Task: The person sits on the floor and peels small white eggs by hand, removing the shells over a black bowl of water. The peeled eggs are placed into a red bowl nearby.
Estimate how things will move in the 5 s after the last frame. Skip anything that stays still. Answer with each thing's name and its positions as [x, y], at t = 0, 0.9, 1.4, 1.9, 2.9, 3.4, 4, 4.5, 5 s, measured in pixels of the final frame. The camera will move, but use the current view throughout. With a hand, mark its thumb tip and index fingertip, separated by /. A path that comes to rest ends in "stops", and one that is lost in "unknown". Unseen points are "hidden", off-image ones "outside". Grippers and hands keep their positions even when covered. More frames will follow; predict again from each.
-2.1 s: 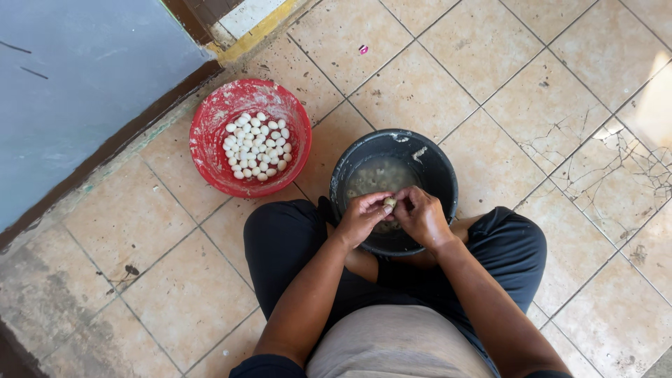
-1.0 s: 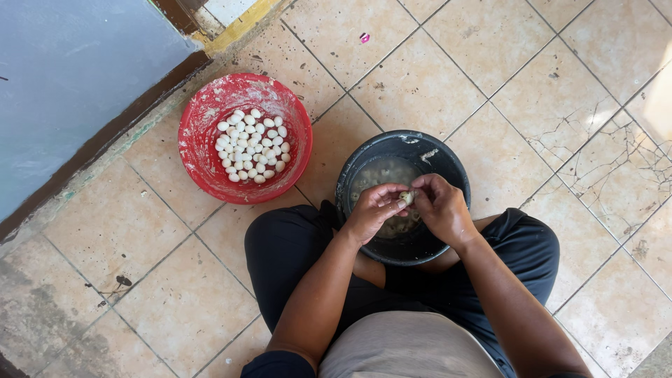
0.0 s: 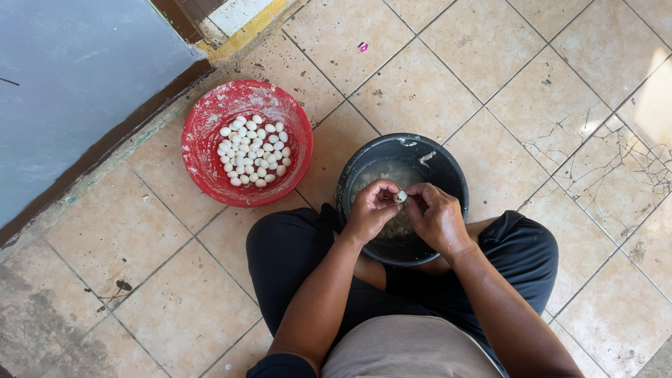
left hand: [403, 205]/[399, 193] [403, 199]/[410, 185] [397, 198]/[396, 184] [406, 207]/[400, 196] [407, 205]/[411, 186] [409, 210]/[409, 192] [407, 207]/[412, 188] [401, 199]/[406, 193] [400, 198]/[402, 194]
right hand: [409, 200]/[410, 190] [419, 203]/[418, 197] [411, 198]/[409, 194] [413, 200]/[414, 192] [417, 208]/[420, 199] [420, 203]/[420, 195] [422, 199]/[420, 194] [437, 187]/[434, 183] [404, 204]/[406, 194]

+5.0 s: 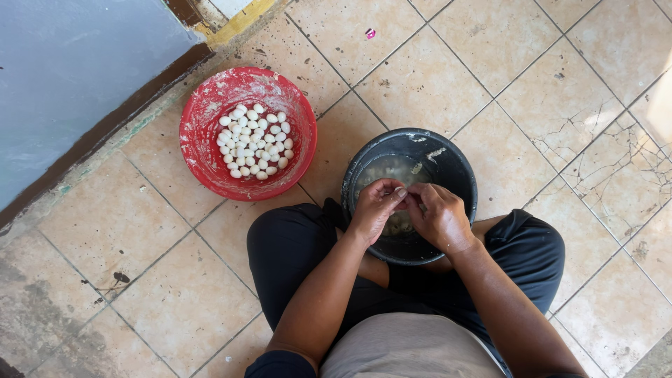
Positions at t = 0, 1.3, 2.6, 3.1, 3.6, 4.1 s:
small white quail egg: [404, 192] [358, 166] hidden hidden hidden hidden
small speckled quail egg: hidden hidden hidden [388, 190] [379, 180] [379, 182]
left hand: [402, 192]/[404, 188] [353, 169]/[357, 159] [397, 200]/[399, 186] [388, 194]/[386, 180] [378, 177]/[377, 169] [382, 188]/[379, 169]
right hand: [408, 199]/[410, 189] [432, 184]/[431, 180] [388, 192]/[392, 186] [398, 188]/[390, 185] [387, 187]/[383, 181] [388, 189]/[389, 182]

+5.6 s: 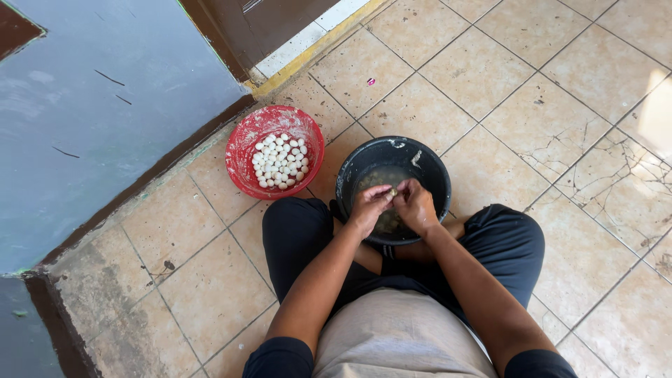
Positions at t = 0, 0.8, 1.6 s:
small speckled quail egg: [392, 193] [393, 200] [374, 213]
black plastic bowl: [393, 190] [393, 190] [415, 167]
left hand: [391, 194]/[392, 186] [393, 205]/[395, 189] [376, 216]/[379, 199]
right hand: [398, 193]/[401, 188] [425, 185]/[424, 179] [434, 177]/[444, 164]

